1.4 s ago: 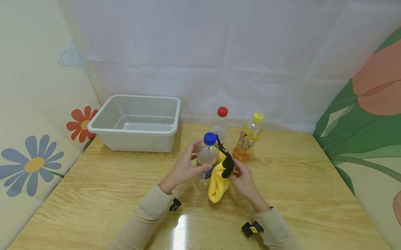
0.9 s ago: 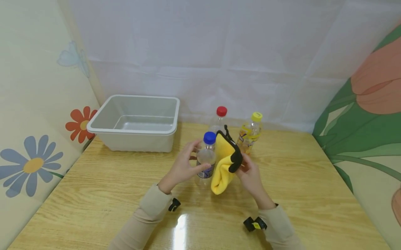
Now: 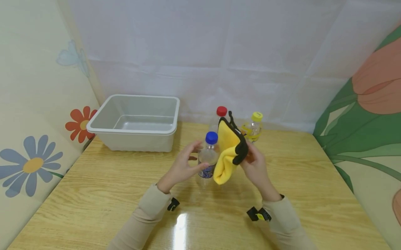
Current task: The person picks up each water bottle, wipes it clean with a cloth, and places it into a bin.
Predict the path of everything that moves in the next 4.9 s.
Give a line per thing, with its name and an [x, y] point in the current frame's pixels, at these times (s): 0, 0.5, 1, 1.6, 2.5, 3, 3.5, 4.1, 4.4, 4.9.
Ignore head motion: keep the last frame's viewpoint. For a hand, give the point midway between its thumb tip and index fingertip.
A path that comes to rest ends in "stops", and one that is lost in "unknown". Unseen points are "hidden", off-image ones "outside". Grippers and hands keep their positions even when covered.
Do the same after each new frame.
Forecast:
yellow cloth with black trim: [230, 149] [227, 151] [224, 159] [221, 172] [225, 171] [229, 160] [229, 154] [226, 152] [224, 155] [223, 164]
right hand: [241, 149] [237, 150] [234, 159] [230, 166] [234, 166] [240, 160] [241, 154] [236, 152] [236, 155] [232, 162]

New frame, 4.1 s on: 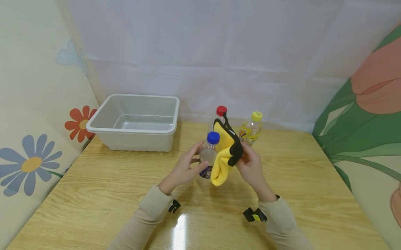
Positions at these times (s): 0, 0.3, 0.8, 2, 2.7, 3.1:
clear bottle with blue cap: [209, 160] [208, 161] [208, 161] [200, 152] [185, 115] [175, 97]
yellow cloth with black trim: [226, 151] [224, 155] [223, 163] [235, 172] [239, 175] [241, 175]
left hand: [209, 153] [209, 153] [212, 153] [201, 145] [185, 109] [175, 88]
right hand: [236, 151] [235, 154] [232, 161] [246, 168] [250, 171] [252, 172]

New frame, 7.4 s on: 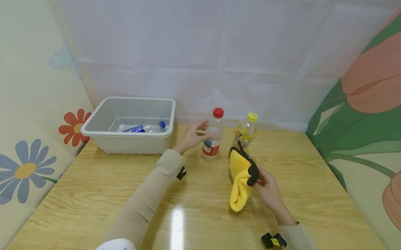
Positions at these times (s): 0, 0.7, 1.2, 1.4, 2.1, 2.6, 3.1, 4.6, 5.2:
clear bottle with red cap: [213, 135] [211, 144] [210, 157] [210, 160] [209, 166] stops
yellow cloth with black trim: [242, 177] [243, 177] [242, 170] [240, 165] [235, 157] [230, 156] [226, 160] [224, 179] [225, 179]
left hand: [214, 128] [211, 139] [209, 151] [210, 156] [209, 162] [210, 163] [210, 163] [210, 163] [213, 163]
right hand: [253, 176] [253, 175] [251, 170] [251, 166] [245, 157] [241, 157] [236, 159] [231, 171] [233, 171]

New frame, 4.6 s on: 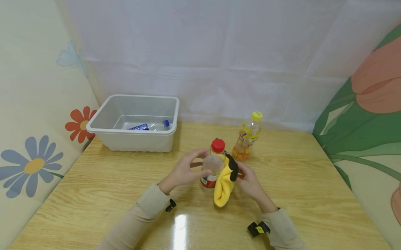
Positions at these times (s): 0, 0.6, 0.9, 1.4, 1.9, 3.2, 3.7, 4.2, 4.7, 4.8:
yellow cloth with black trim: [226, 178] [227, 178] [232, 172] [236, 165] [237, 160] [229, 158] [229, 162] [229, 169] [228, 173] [227, 175]
right hand: [234, 170] [236, 170] [242, 168] [247, 165] [250, 161] [240, 156] [239, 160] [237, 165] [234, 168] [234, 169]

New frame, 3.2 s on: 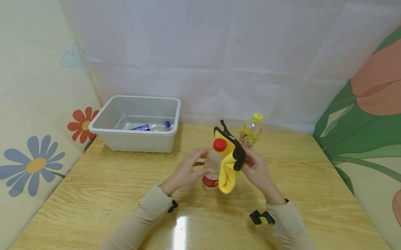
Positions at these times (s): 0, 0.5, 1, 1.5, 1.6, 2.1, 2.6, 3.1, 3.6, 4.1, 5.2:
yellow cloth with black trim: [230, 158] [230, 162] [229, 169] [228, 174] [228, 175] [226, 178] [230, 176] [234, 168] [237, 161] [233, 158] [228, 166]
right hand: [241, 156] [239, 160] [237, 166] [235, 169] [235, 169] [235, 171] [238, 170] [245, 166] [248, 160] [244, 158] [237, 161]

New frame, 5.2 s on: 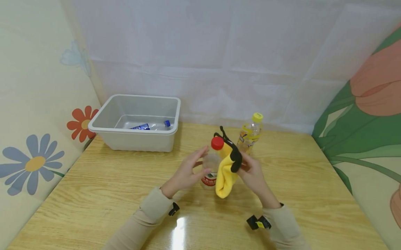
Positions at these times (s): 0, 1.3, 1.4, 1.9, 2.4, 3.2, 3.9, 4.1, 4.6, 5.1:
yellow cloth with black trim: [228, 165] [224, 179] [224, 180] [229, 173] [232, 166] [234, 155] [230, 154] [229, 155] [229, 159] [227, 168]
right hand: [237, 161] [232, 171] [233, 171] [239, 169] [244, 165] [248, 155] [239, 152] [239, 152] [238, 156] [235, 162]

